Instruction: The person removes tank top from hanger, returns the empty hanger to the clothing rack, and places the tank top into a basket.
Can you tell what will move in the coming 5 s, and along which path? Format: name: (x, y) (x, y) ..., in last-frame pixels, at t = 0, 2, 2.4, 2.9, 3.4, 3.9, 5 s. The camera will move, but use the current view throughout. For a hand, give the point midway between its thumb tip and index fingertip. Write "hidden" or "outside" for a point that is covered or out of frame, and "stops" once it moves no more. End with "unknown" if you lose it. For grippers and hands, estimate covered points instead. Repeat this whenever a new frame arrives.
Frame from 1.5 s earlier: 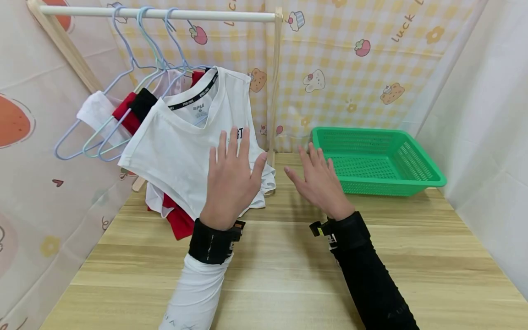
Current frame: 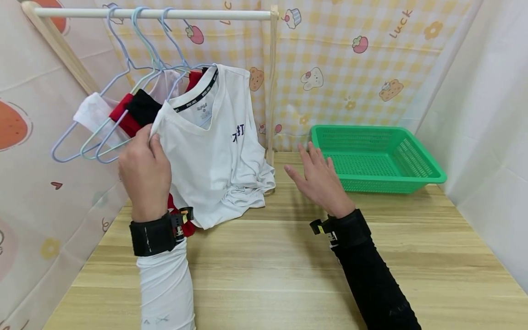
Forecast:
white V-neck tank top: (210, 151) hidden hidden (263, 193) (294, 205) (293, 211) (283, 197)
light blue wire hanger: (183, 77) hidden hidden (307, 131) (347, 150) (320, 161) (328, 148)

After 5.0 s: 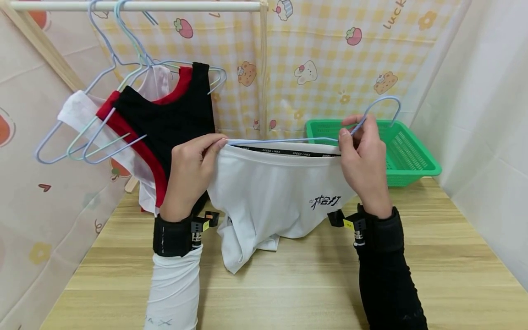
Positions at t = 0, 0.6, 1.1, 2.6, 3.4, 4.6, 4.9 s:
white V-neck tank top: (276, 194) (275, 197) (277, 209) (271, 218) stops
light blue wire hanger: (322, 143) (316, 138) (314, 147) (305, 164) (316, 158) (178, 78) (137, 73)
left hand: (221, 139) (222, 142) (256, 159) (257, 153) (242, 155) (64, 129) (21, 134)
right hand: (343, 126) (349, 123) (338, 127) (304, 141) (325, 133) (362, 119) (362, 119)

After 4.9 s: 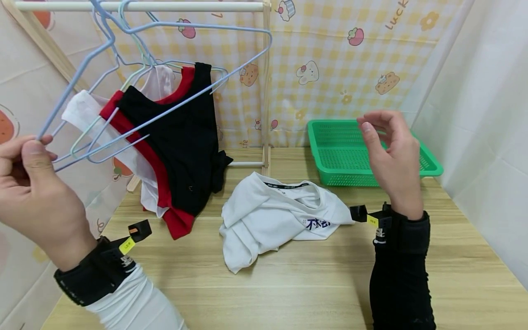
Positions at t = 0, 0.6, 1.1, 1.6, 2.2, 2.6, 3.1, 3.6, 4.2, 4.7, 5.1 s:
white V-neck tank top: (275, 216) (275, 216) (275, 216) (275, 216) (275, 216) (268, 220) (274, 235) (296, 167) (363, 103) (369, 147) (385, 152)
light blue wire hanger: (140, 73) (184, 79) (239, 92) (241, 94) (247, 101) stops
left hand: (27, 133) (111, 119) (178, 117) (187, 119) (206, 121) (211, 123) (210, 123) (194, 119) (191, 118) (194, 119) (202, 122)
right hand: (364, 119) (359, 121) (353, 122) (326, 131) (253, 197) (251, 219) (259, 219) (303, 148) (381, 84) (390, 137) (363, 108)

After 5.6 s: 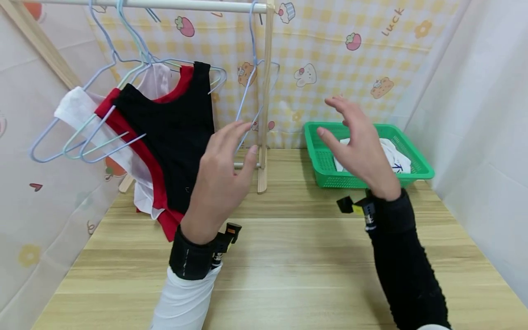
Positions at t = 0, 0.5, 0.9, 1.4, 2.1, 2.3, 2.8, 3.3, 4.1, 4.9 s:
black tank top: (177, 136) (177, 136) (177, 136) (177, 136) (177, 136) (190, 135) (191, 142) (206, 188) (254, 179) (323, 179)
light blue wire hanger: (150, 95) (150, 95) (150, 95) (150, 95) (153, 86) (151, 84) (148, 94) (164, 160) (239, 167) (326, 142)
left hand: (250, 134) (263, 141) (240, 130) (176, 68) (140, 63) (134, 52) (129, 59) (163, 146) (234, 157) (313, 128)
right hand: (320, 114) (302, 140) (305, 142) (317, 140) (323, 139) (324, 139) unknown

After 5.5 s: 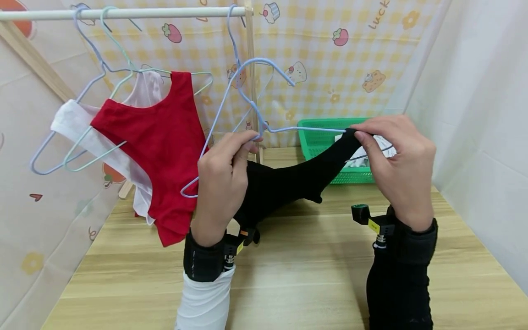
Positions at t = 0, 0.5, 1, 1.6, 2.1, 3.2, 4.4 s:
black tank top: (285, 183) (284, 175) (278, 187) (275, 207) (266, 210) stops
light blue wire hanger: (276, 152) (255, 144) (269, 124) (287, 120) (273, 119) (145, 123) (199, 88)
left hand: (251, 138) (217, 131) (222, 130) (233, 131) (211, 129) (114, 135) (189, 63)
right hand: (356, 129) (374, 121) (346, 131) (301, 159) (313, 154) (319, 151) (323, 151)

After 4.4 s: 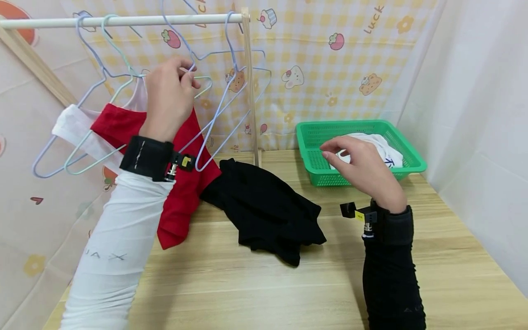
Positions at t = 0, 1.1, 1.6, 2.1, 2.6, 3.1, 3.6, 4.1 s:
black tank top: (267, 210) (267, 210) (267, 210) (267, 210) (253, 217) (256, 225) (281, 170) hidden
light blue wire hanger: (198, 92) (199, 103) stops
left hand: (188, 68) (178, 90) (191, 131) (187, 134) (189, 134) stops
right hand: (320, 153) (304, 157) (265, 176) (247, 213) (243, 221) (250, 227) (285, 144) unknown

